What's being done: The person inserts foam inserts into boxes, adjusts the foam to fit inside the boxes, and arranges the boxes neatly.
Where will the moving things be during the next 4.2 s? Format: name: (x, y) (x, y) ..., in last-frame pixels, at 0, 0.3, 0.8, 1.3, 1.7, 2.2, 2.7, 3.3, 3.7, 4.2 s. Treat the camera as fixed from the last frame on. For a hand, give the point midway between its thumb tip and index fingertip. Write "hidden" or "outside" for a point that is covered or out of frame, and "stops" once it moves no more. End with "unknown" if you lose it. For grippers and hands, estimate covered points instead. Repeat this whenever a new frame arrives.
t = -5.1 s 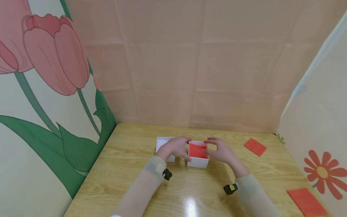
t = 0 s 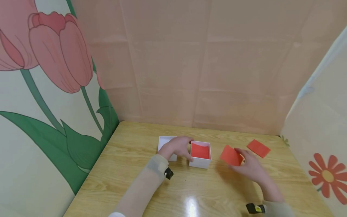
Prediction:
red foam square: (232, 156) (221, 150) (205, 149) (201, 149) stops
right hand: (238, 158) (227, 151) (212, 150) (208, 150) (207, 151) (207, 151) (213, 149) (214, 151) stops

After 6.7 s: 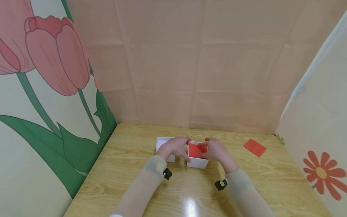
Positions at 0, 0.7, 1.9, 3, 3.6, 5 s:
right hand: (205, 152) (198, 150) (210, 153) (229, 145) (261, 149) (260, 150)

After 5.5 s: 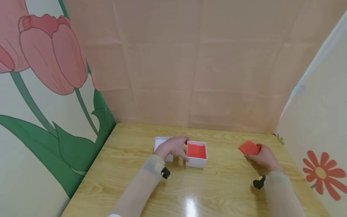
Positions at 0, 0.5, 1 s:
red foam square: (249, 149) (249, 149) (238, 146)
right hand: (259, 151) (259, 150) (246, 147)

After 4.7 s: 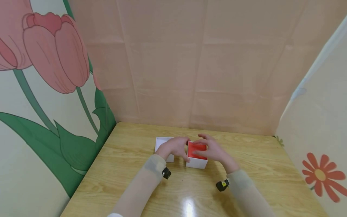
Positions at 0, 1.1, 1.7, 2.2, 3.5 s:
left hand: (197, 152) (197, 152) (197, 152) (197, 151) (168, 145)
right hand: (200, 149) (204, 152) (204, 151) stops

